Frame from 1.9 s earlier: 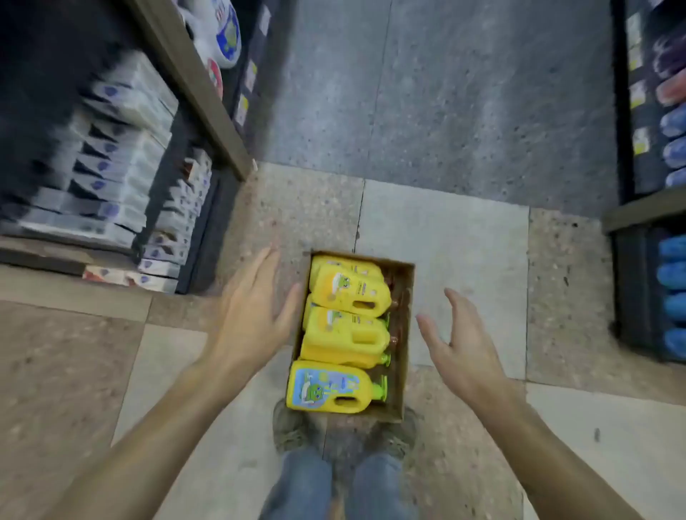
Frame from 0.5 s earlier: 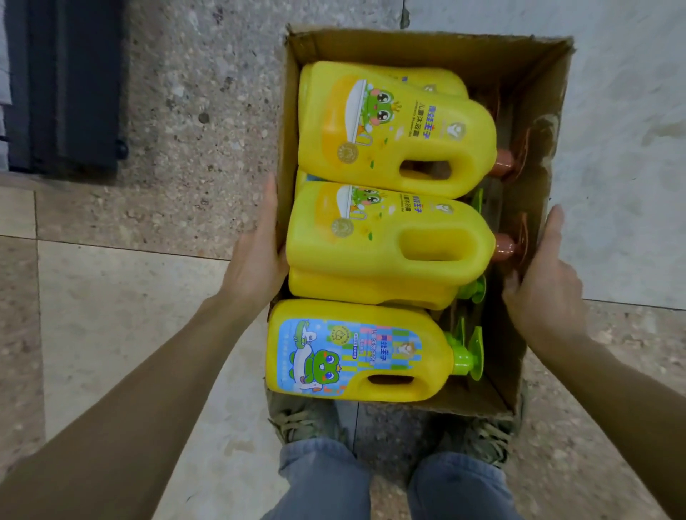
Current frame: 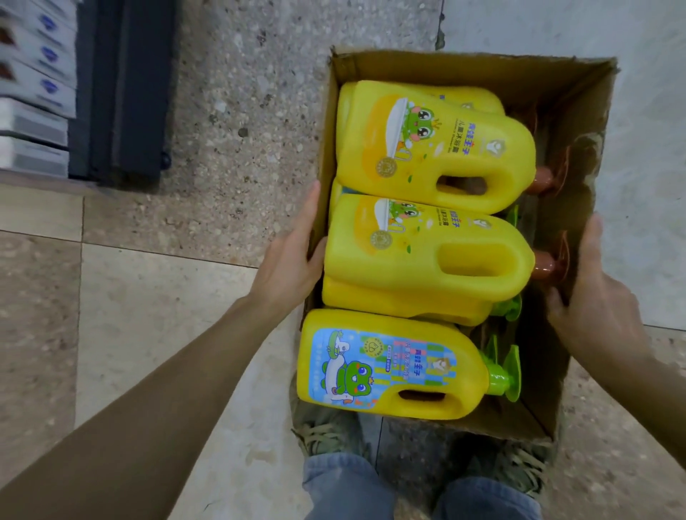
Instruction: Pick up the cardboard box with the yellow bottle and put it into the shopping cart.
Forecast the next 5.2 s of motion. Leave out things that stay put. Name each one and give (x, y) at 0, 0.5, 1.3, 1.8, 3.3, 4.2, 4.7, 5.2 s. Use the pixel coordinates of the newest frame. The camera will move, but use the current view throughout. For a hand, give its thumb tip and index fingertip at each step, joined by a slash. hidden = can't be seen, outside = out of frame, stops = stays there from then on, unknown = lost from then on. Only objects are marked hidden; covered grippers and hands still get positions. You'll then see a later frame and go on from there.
open cardboard box: (452, 247) (454, 245) outside hidden hidden hidden hidden hidden
left hand: (328, 238)/(310, 176) (329, 240)/(309, 168) (229, 213)/outside unknown

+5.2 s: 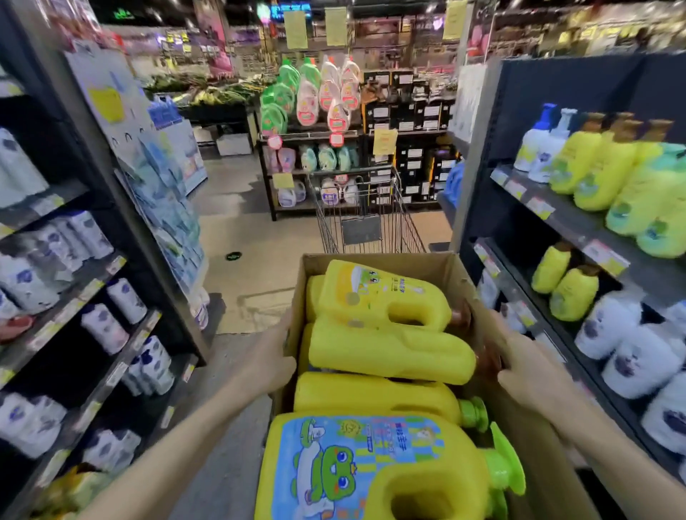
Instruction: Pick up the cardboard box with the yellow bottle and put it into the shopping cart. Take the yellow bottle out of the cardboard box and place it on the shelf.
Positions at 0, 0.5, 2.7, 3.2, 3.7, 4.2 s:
open cardboard box: (391, 386) (386, 222) (375, 275) stops
yellow bottle with brown pump: (382, 298) (382, 298) (382, 298) (382, 298) (382, 298) (365, 251)
yellow bottle with brown pump: (390, 351) (390, 351) (390, 351) (390, 351) (390, 351) (369, 266)
left hand: (282, 361)/(304, 300) (331, 222)/(342, 191) (351, 271)/(340, 277) (354, 249)/(357, 252) (350, 249)/(351, 253) (370, 246)/(370, 244)
right hand: (510, 378)/(481, 302) (438, 221)/(430, 189) (400, 268)/(397, 255) (397, 263)/(398, 261) (382, 266)/(385, 269) (381, 257)/(387, 272)

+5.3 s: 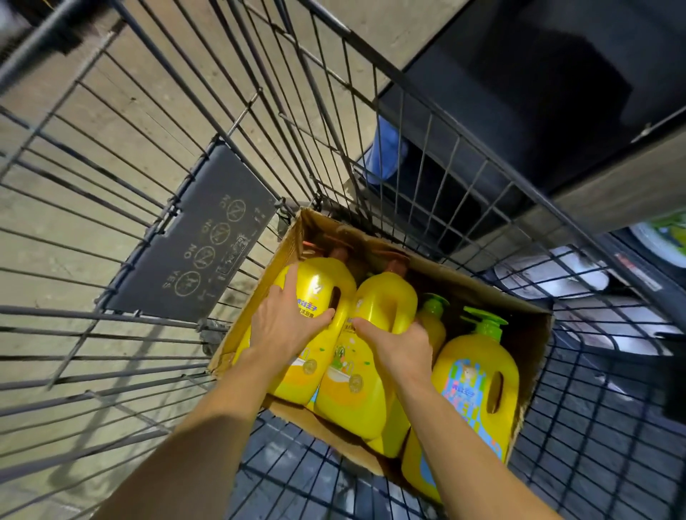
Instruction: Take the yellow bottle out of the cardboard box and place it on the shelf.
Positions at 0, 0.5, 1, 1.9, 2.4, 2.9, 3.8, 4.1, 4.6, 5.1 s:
yellow bottle with brown pump: (305, 327) (298, 328) hidden hidden hidden hidden hidden hidden outside outside
yellow bottle with brown pump: (368, 352) (388, 360) hidden hidden hidden hidden hidden hidden hidden hidden
left hand: (334, 308)/(292, 261) (329, 312)/(278, 254) unknown
right hand: (359, 314)/(396, 321) (368, 330)/(403, 307) unknown

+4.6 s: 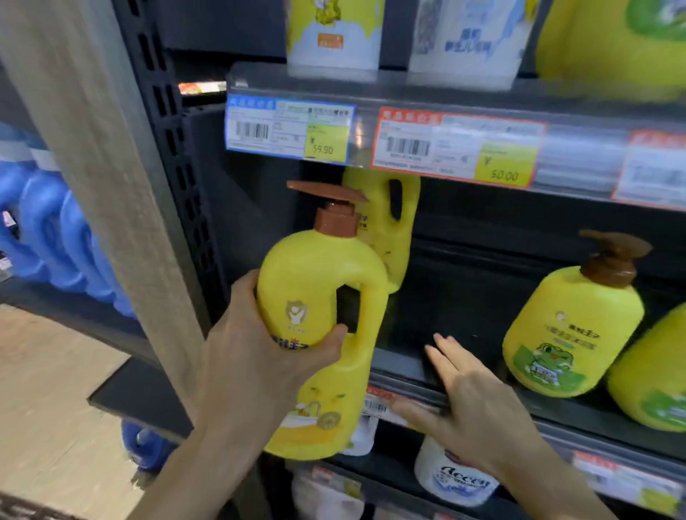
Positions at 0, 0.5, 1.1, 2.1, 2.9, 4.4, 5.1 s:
yellow bottle with brown pump: (318, 338) (350, 301) (357, 244) (368, 237) (350, 240) stops
left hand: (357, 332)/(280, 264) (371, 264)/(335, 241) (364, 229)/(318, 193) (380, 227)/(333, 190) (349, 296)/(318, 233) outside outside
right hand: (394, 401)/(425, 332) (397, 401)/(431, 367) (398, 401)/(431, 361) (396, 401)/(430, 362) (399, 405)/(443, 363) outside outside

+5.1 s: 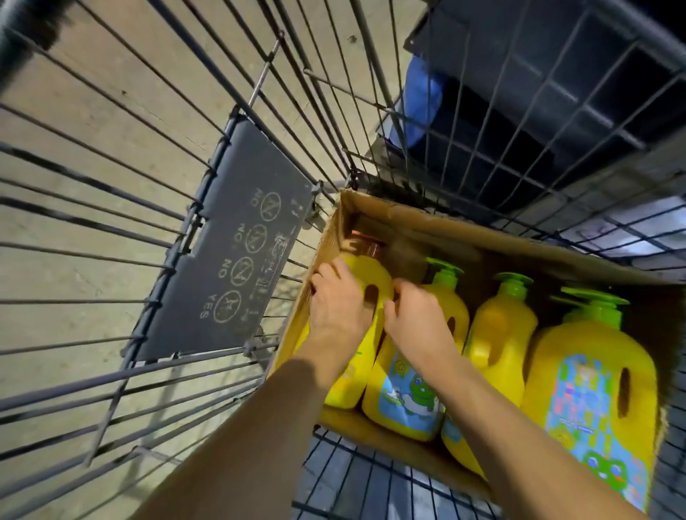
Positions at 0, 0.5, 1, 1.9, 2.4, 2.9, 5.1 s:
yellow bottle with brown pump: (345, 327) (352, 332) (340, 341) (293, 354) (476, 423) hidden hidden
yellow bottle with green pump and blue label: (418, 359) (418, 359) (416, 361) (351, 337) (679, 474) hidden hidden
left hand: (370, 301)/(334, 264) (378, 312)/(343, 255) (351, 328)/(310, 247) (315, 332)/(272, 245) (539, 383)/(484, 161) unknown
right hand: (387, 297)/(393, 285) (382, 310)/(397, 286) (451, 324)/(450, 313) (321, 330)/(337, 325) (649, 484)/(680, 357) unknown

